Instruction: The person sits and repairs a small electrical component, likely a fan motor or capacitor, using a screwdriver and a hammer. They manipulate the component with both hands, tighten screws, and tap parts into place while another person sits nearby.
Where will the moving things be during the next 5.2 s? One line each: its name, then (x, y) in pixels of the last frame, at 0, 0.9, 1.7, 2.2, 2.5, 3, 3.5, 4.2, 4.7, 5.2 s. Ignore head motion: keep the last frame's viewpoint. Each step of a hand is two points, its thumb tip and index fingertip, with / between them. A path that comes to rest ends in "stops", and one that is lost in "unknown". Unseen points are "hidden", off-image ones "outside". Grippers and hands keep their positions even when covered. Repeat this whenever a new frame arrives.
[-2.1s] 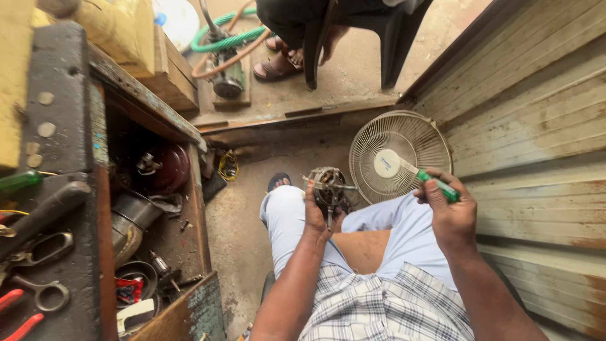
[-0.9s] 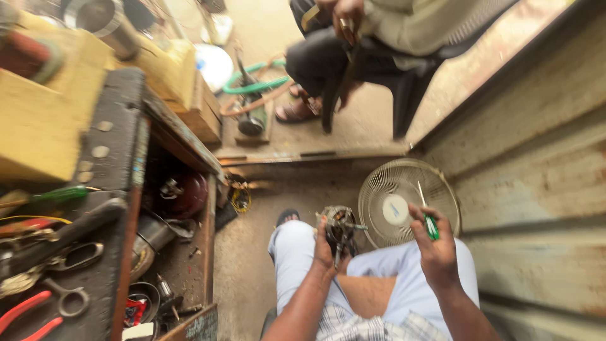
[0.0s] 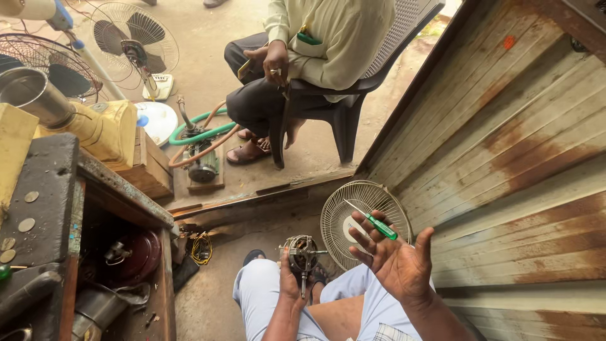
green-handled screwdriver: (374, 222) (371, 224) (369, 226) (368, 223) (367, 225) (364, 230) (342, 264) (334, 265) (331, 274) (332, 277)
left hand: (283, 242)/(305, 239) (284, 241)/(306, 240) (284, 240)/(305, 239) (285, 240)/(308, 243) (286, 241)/(309, 242) (286, 242)/(307, 244) (286, 245)/(307, 245) (285, 245)/(308, 239) (284, 250)/(304, 252) (284, 252)/(305, 256)
right hand: (435, 229)/(374, 210) (423, 230)/(372, 214) (416, 230)/(369, 216) (414, 228)/(367, 215) (414, 230)/(367, 217) (406, 235)/(362, 222) (345, 274)/(337, 262) (338, 274)/(341, 256) (336, 283)/(337, 267) (337, 286)/(336, 270)

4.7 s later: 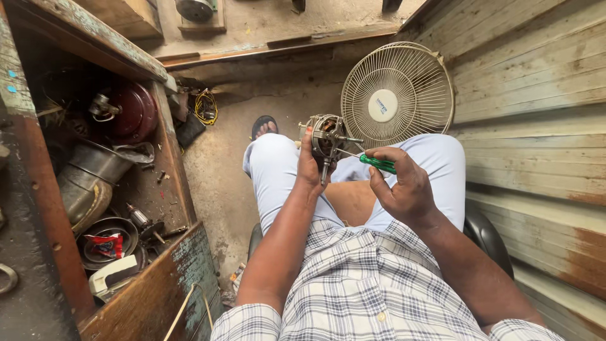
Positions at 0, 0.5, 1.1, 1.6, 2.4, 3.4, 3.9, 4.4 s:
right hand: (371, 170)/(377, 153) (369, 172)/(373, 155) (370, 168)/(377, 153) (364, 164)/(369, 154) (367, 170)/(366, 159) (368, 165)/(377, 145) (372, 158)/(376, 142) (372, 153)/(376, 136)

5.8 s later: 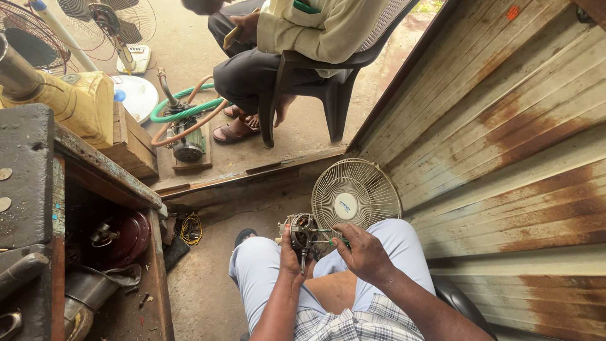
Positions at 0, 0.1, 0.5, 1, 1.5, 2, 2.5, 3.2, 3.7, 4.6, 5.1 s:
metal fan motor: (303, 232) (302, 232) (303, 232) (302, 232) (301, 234) (296, 232) (295, 235) (299, 235) (296, 231) (262, 242) (261, 246)
green-handled screwdriver: (332, 242) (334, 241) (333, 242) (333, 242) (330, 244) (331, 242) (320, 245) (325, 244) (334, 237) (109, 238) outside
left hand: (285, 220)/(305, 217) (285, 221)/(304, 218) (285, 222)/(305, 220) (286, 222)/(306, 223) (282, 223)/(303, 222) (274, 223)/(298, 213) (274, 228)/(299, 225) (279, 226)/(301, 224) (286, 226)/(295, 208) (241, 238)/(262, 226) (241, 241)/(259, 232)
right hand: (334, 240)/(335, 229) (335, 240)/(336, 229) (334, 241)/(337, 230) (338, 243)/(337, 228) (333, 242)/(336, 235) (320, 240)/(328, 222) (321, 247)/(321, 230) (325, 247)/(327, 225) (329, 241)/(329, 221) (123, 245)/(90, 247) outside

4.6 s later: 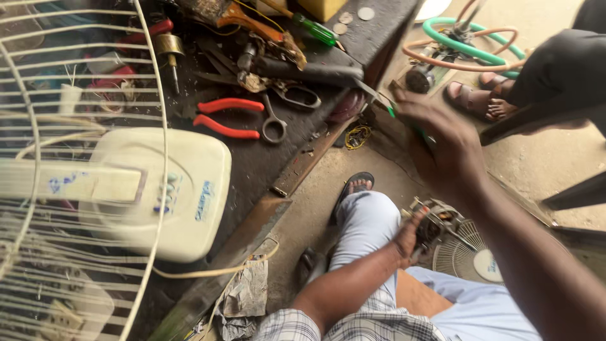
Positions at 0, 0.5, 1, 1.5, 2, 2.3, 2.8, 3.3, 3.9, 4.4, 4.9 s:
metal fan motor: (437, 224) (433, 225) (432, 235) (435, 233) (452, 241) (456, 247) (459, 248) (461, 250) (454, 241) (477, 254) (474, 244)
green-handled screwdriver: (390, 110) (298, 40) (303, 47) stops
black-handled claw hammer: (292, 70) (292, 70) (267, 69) (519, 194) (505, 303) (496, 284) (502, 279) (527, 286) (488, 304) (502, 292) (504, 276)
left hand: (428, 202)/(450, 213) (424, 203)/(440, 213) (422, 206)/(437, 209) (423, 211)/(445, 220) (436, 222)/(462, 232) (445, 225)/(468, 240) (450, 230)/(473, 241) (455, 237)/(474, 245) (443, 212)/(469, 221) (479, 226)/(498, 235) (468, 219)/(496, 229)
right hand: (409, 130)/(399, 109) (302, 71)/(299, 53) (305, 72)/(310, 16) (540, 217)/(525, 187) (498, 322)/(533, 302) (496, 304)/(521, 282) (506, 306)/(524, 280) (524, 305)/(554, 282) (486, 322)/(523, 301) (491, 298)/(517, 294) (489, 277)/(516, 274)

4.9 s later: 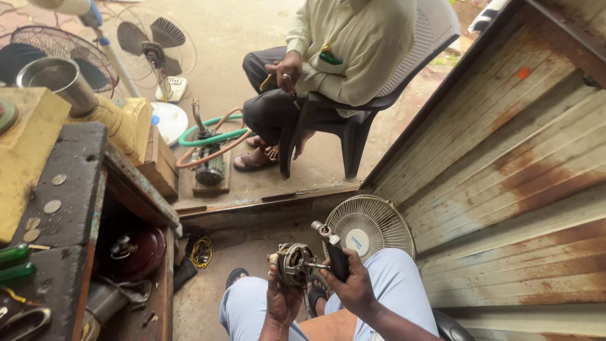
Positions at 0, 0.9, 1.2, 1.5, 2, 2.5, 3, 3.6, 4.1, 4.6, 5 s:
metal fan motor: (294, 264) (305, 264) (305, 268) (313, 268) (296, 268) (289, 263) (287, 264) (288, 263) (282, 268) (284, 282) (285, 284)
black-handled claw hammer: (337, 258) (352, 233) (339, 234) (340, 228) (321, 236) (346, 274) (334, 292) (369, 295) (360, 290) (345, 295) (373, 294)
left hand: (271, 256)/(294, 243) (280, 260)/(299, 244) (278, 255)/(307, 250) (287, 264)/(315, 254) (270, 254)/(299, 248) (262, 255)/(287, 244) (258, 260)/(285, 254) (259, 262)/(286, 251) (249, 265)/(281, 247) (257, 267)/(284, 254) (258, 267)/(288, 255)
right hand: (323, 272)/(331, 255) (338, 250)/(345, 234) (329, 250)/(334, 234) (329, 244)/(333, 228) (312, 253)/(315, 237) (343, 286)/(342, 275) (339, 311)/(334, 280) (367, 300)/(357, 277) (367, 311)/(361, 271) (353, 315)/(345, 275) (363, 313)/(351, 279)

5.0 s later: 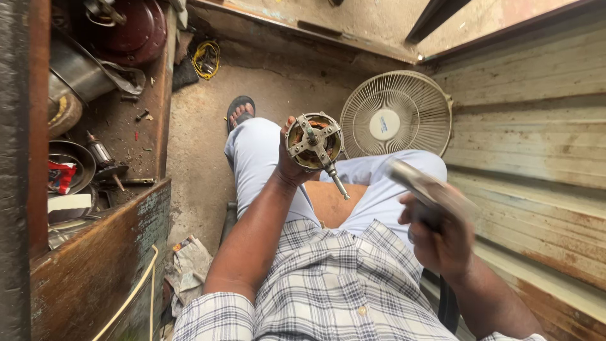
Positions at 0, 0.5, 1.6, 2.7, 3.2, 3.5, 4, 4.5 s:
metal fan motor: (313, 141) (325, 136) (313, 112) (318, 121) (333, 119) (337, 123) (341, 127) (342, 127)
black-handled claw hammer: (426, 204) (393, 164) (46, 130) outside outside outside hidden hidden
left hand: (288, 109)/(330, 110) (295, 105)/(336, 102) (277, 99)/(310, 98) (292, 91)/(327, 91) (309, 89)/(343, 93) (312, 94)/(340, 104) (321, 94)/(349, 101) (321, 94)/(352, 106)
right hand: (396, 211)/(404, 176) (390, 187)/(402, 148) (88, 185)/outside (331, 133)/(341, 102) (337, 110)/(358, 102) (358, 97)/(379, 103) (365, 110)/(379, 112) (364, 108)/(387, 125)

